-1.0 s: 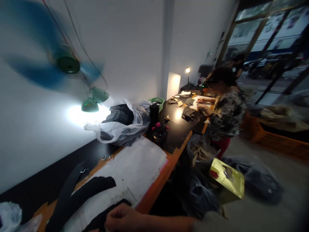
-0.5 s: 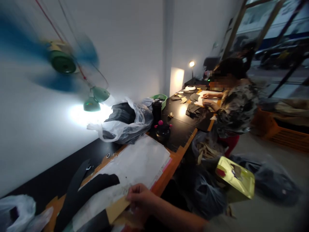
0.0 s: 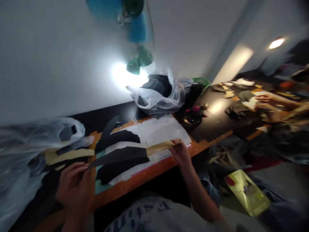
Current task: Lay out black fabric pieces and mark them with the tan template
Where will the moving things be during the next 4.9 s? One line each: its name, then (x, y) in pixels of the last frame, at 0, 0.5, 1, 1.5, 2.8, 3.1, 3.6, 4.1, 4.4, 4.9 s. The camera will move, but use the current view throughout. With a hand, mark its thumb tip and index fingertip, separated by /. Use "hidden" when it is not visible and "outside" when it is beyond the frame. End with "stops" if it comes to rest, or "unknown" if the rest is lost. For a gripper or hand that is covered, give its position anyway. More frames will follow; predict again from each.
black curved fabric strip: (119, 155) (107, 172) (143, 169) (139, 172) (121, 165) (120, 164) (121, 164) (122, 163) stops
tan backing paper bunch: (161, 147) (163, 174) (167, 186) hidden (156, 169) (157, 170) (157, 169) (159, 170) (161, 170) (161, 171)
right hand: (177, 139)/(178, 142) (155, 151)/(158, 153) (149, 165)/(156, 168) (158, 165)/(164, 169) (140, 156)/(145, 157) (140, 157)/(145, 158) (140, 156)/(145, 157) (142, 156)/(147, 157) (142, 155)/(149, 157) (143, 156)/(144, 153)

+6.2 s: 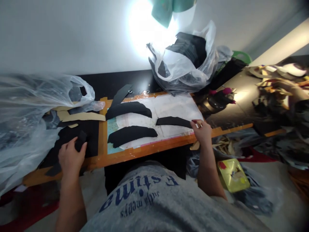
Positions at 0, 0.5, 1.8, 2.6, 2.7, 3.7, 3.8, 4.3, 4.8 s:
black curved fabric strip: (77, 144) (131, 136) (139, 140) (135, 135) stops
tan backing paper bunch: (196, 143) (159, 153) (174, 135) (161, 143) (160, 144) (158, 142) stops
left hand: (86, 142)/(78, 137) (130, 142)/(131, 131) (121, 146)/(122, 147) (120, 140)/(118, 146) (119, 138)/(117, 145) stops
right hand: (190, 121)/(190, 123) (142, 139)/(143, 138) (183, 116)/(182, 122) (151, 135)/(152, 129) (149, 133)/(150, 124) (150, 128)/(153, 129) (150, 129)/(153, 130) stops

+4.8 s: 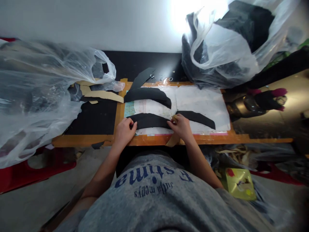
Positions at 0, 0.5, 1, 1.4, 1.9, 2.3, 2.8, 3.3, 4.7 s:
black curved fabric strip: (152, 121) (154, 125) (153, 121) (153, 121) (152, 121) (149, 122) (193, 115) (198, 118) (198, 118)
black curved strip with tan backing: (105, 95) (105, 95) (105, 95) (105, 95) (105, 95) (105, 95) (106, 96) (103, 98) (155, 131)
tan backing paper bunch: (174, 136) (178, 139) (177, 138) (177, 138) (177, 140) (179, 137) (214, 137) hidden (167, 143)
left hand: (135, 123)/(132, 127) (136, 126)/(133, 131) (136, 123)/(133, 128) (136, 123)/(134, 127) (136, 123)/(127, 124) (124, 120)/(122, 121) (117, 103)/(121, 99) (117, 103)/(119, 99) (145, 133)/(149, 133)
right hand: (169, 122)/(172, 124) (171, 125)/(175, 128) (170, 122)/(172, 124) (169, 122)/(172, 125) (168, 122)/(174, 125) (169, 124)/(171, 123) (211, 119)/(213, 120) (185, 119)/(186, 119) (171, 121)/(168, 124)

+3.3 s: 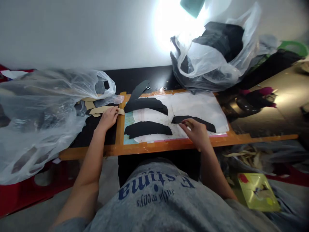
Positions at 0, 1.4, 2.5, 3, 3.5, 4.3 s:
black curved strip with tan backing: (105, 110) (151, 136) (150, 129) (150, 128) (150, 128) (152, 142)
tan backing paper bunch: hidden (165, 148) (175, 140) (173, 140) (172, 141) (176, 140)
left hand: (118, 114)/(120, 110) (144, 140)/(147, 139) (135, 130)/(134, 133) (135, 129)/(135, 131) (135, 130)/(135, 132) (139, 142)/(132, 141)
right hand: (181, 124)/(183, 123) (166, 126)/(165, 129) (168, 129)/(175, 133) (166, 127)/(172, 131) (165, 128)/(172, 131) (168, 143)/(175, 144)

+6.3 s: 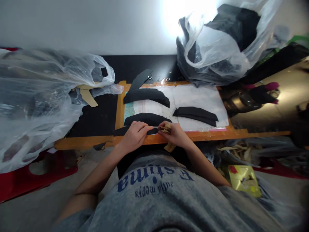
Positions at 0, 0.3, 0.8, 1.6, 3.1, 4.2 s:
black curved strip with tan backing: (145, 131) (147, 134) (148, 128) (157, 132) (153, 121) (154, 120)
tan backing paper bunch: (168, 138) (170, 142) (170, 137) (173, 138) (174, 134) (173, 135)
left hand: (146, 131)/(153, 128) (146, 131)/(155, 129) (136, 128)/(135, 128) (153, 136)/(151, 121) (136, 123)/(137, 123) (137, 124)/(136, 120)
right hand: (158, 132)/(158, 130) (157, 137)/(160, 137) (176, 118)/(173, 122) (164, 131)/(166, 133) (170, 125)/(173, 128) (169, 126)/(175, 132)

